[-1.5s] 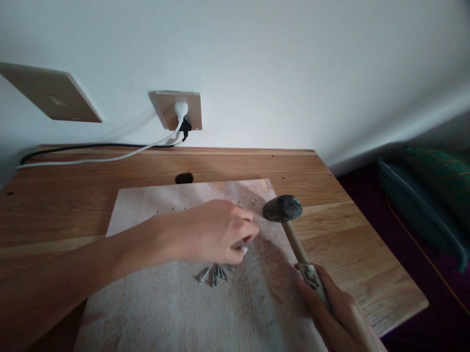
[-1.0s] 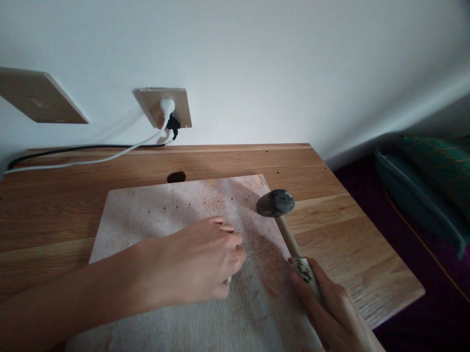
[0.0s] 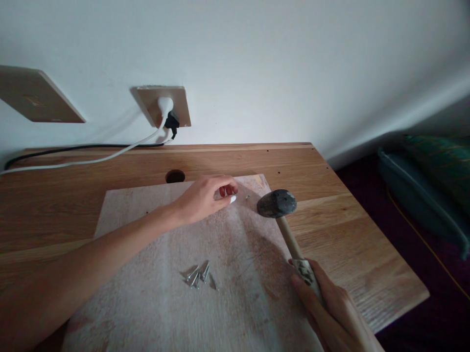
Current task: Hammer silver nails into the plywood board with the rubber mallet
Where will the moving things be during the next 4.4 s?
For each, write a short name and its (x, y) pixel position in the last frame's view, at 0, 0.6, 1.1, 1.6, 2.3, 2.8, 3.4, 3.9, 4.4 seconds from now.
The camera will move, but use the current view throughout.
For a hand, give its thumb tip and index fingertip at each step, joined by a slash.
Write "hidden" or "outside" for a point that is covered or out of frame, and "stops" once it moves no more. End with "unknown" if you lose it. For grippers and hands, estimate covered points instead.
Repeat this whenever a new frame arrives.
rubber mallet with wooden handle: (286, 233) (287, 232) (287, 233) (284, 232) (268, 221) (266, 221) (265, 224) (269, 235) (273, 246)
left hand: (231, 197)/(234, 197) (228, 197)/(231, 197) (231, 198)/(232, 200) (228, 197)/(236, 197) (228, 198)/(242, 188) (226, 198)/(239, 189) (225, 198)/(240, 190) (217, 248)/(218, 255) (235, 300)/(227, 301)
right hand: (292, 272)/(286, 270) (291, 273)/(286, 267) (290, 274)/(287, 264) (284, 274)/(282, 259) (272, 260)/(269, 257) (270, 260)/(267, 258) (267, 261)/(266, 259) unknown

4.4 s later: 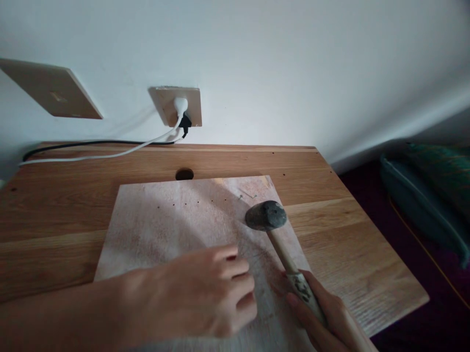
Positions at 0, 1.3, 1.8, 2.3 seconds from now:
left hand: (243, 292)/(235, 294) (224, 198)/(227, 199) (223, 197)/(225, 200) (223, 198)/(233, 194)

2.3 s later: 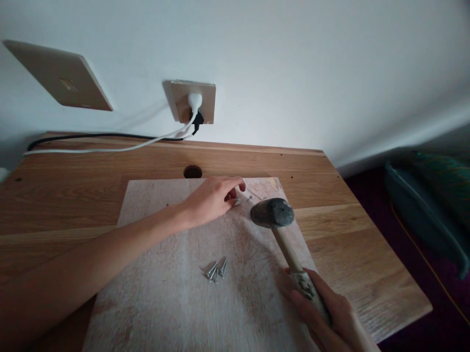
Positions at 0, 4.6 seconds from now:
left hand: (233, 198)/(243, 195) (217, 197)/(229, 192)

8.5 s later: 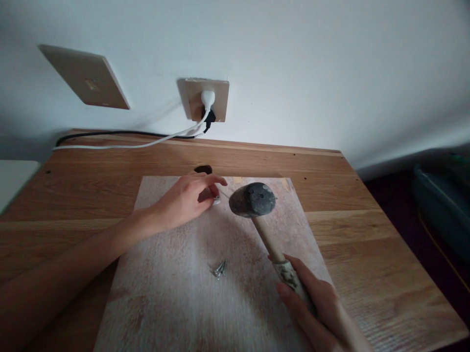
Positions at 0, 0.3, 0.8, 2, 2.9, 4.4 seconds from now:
rubber mallet with wooden handle: (264, 230) (247, 219) (245, 221) (248, 226) (247, 227) (265, 247)
left hand: (213, 195)/(225, 188) (208, 196)/(226, 184) (209, 196)/(224, 185) (210, 196)/(226, 185) (208, 195)/(225, 186) (212, 272)/(210, 282)
right hand: (281, 300)/(275, 262) (263, 276)/(264, 242) (260, 273)/(258, 245) (262, 282)/(261, 250) (262, 281)/(262, 249) (289, 313)/(278, 275)

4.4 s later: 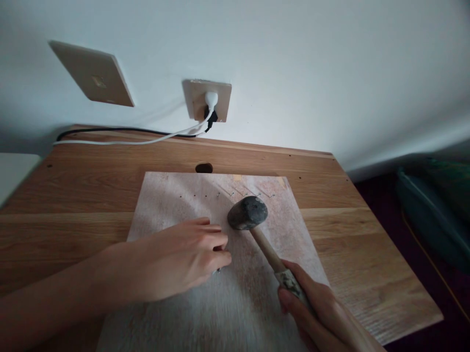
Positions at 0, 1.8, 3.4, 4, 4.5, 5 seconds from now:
rubber mallet with wooden handle: (262, 241) hidden hidden (235, 216) stops
left hand: (213, 263)/(212, 272) (199, 194)/(208, 193) (199, 195)/(210, 190) (198, 195)/(211, 187) stops

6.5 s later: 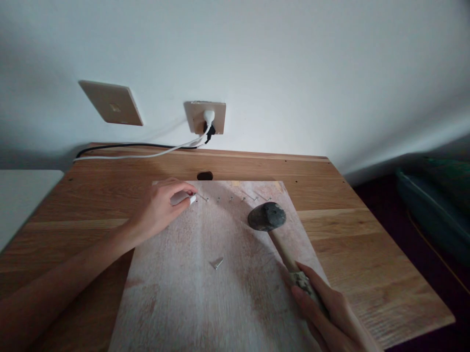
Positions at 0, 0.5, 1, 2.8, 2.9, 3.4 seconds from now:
rubber mallet with wooden handle: (280, 244) (279, 244) (278, 243) hidden (227, 215) (252, 232)
left hand: (190, 195)/(196, 195) (190, 199)/(198, 200) (194, 200)/(198, 201) (189, 199)/(202, 189) (189, 200)/(200, 190) (218, 271)/(221, 274)

